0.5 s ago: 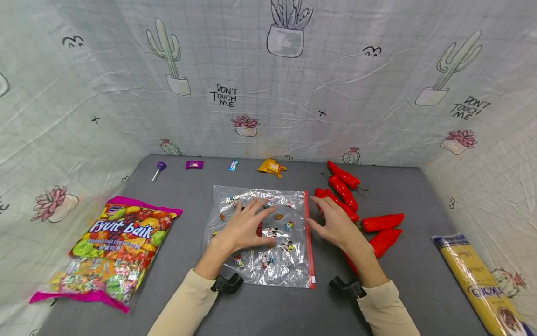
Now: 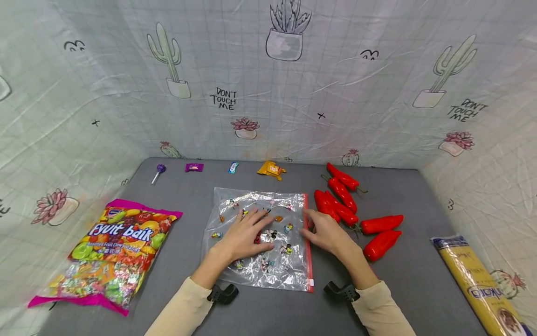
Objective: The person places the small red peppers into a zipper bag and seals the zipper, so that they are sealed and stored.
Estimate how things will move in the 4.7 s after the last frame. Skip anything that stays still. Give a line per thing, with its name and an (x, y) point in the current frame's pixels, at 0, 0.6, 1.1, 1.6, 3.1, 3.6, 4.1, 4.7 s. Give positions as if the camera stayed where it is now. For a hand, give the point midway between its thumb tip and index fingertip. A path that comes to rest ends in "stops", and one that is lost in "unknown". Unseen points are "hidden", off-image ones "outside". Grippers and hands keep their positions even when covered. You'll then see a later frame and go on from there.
clear zipper bag with cartoon prints: (260, 239) (261, 238) (259, 236) (259, 235) (258, 230) (257, 229) (256, 229) (259, 234)
red pepper: (326, 205) (326, 205) (326, 205) (326, 205) (323, 205) (321, 204) (321, 209) (287, 215)
left hand: (272, 231) (269, 230) (265, 231) (263, 227) (256, 218) (255, 218) (256, 217) (260, 223)
right hand: (301, 221) (301, 216) (302, 214) (300, 223) (328, 218) (330, 213) (333, 215) (304, 217)

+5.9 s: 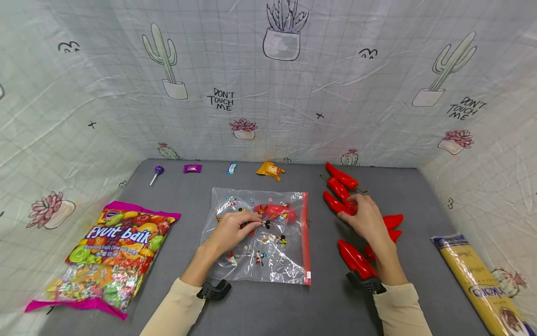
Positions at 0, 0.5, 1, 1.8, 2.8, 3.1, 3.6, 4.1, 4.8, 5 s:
red pepper: (337, 205) (339, 208) (337, 209) (327, 227) (302, 220) (291, 215) (281, 211) (274, 208) stops
right hand: (343, 208) (346, 217) (349, 215) (338, 229) (313, 223) (305, 219) (300, 219) (295, 222) (315, 220) (332, 218)

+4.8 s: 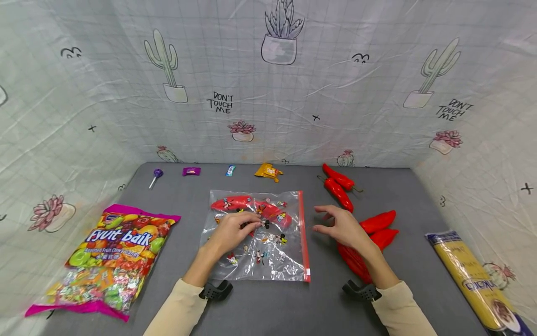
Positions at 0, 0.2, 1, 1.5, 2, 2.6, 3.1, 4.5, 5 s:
red pepper: (378, 222) (378, 222) (374, 224) (373, 224) (363, 219) (336, 224) (311, 237) (275, 223) (274, 224)
right hand: (313, 219) (330, 217) (359, 227) (359, 228) (354, 218) (346, 223) (326, 235) (287, 225) (309, 222)

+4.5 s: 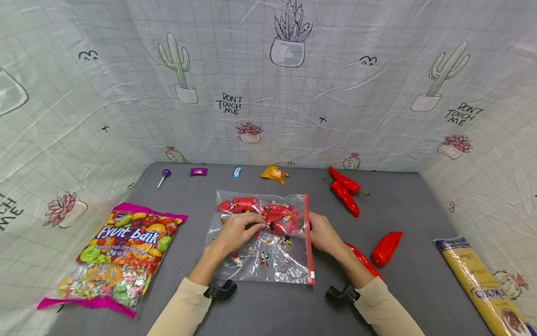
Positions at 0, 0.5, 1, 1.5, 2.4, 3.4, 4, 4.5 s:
red pepper: (386, 248) (386, 248) (386, 248) (388, 241) (369, 232) (324, 232) (297, 228) (287, 229)
right hand: (293, 227) (314, 224) (366, 232) (387, 246) (378, 239) (331, 231) (308, 228) (298, 228)

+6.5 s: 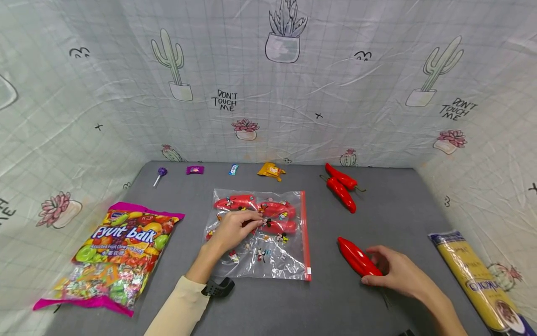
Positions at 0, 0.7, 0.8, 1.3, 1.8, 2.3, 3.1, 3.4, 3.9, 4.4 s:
red pepper: (359, 259) (334, 244) (330, 243) (296, 241) (278, 240) (268, 243) stops
right hand: (364, 265) (343, 250) (337, 247) (308, 240) (293, 242) (303, 229) (338, 180) (348, 177) (352, 182) (359, 187)

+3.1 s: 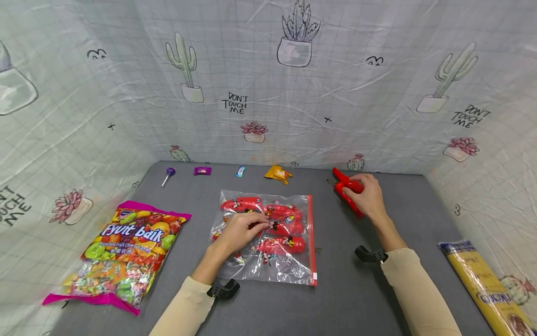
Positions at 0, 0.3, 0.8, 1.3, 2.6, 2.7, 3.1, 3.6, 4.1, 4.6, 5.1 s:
red pepper: (347, 181) (348, 181) (351, 182) (355, 186) (335, 236) (331, 237) (312, 239) (290, 242) (280, 243) stops
right hand: (346, 185) (356, 182) (360, 187) (367, 192) (345, 234) (342, 234) (324, 237) (305, 241) (296, 246) (305, 234) (322, 202)

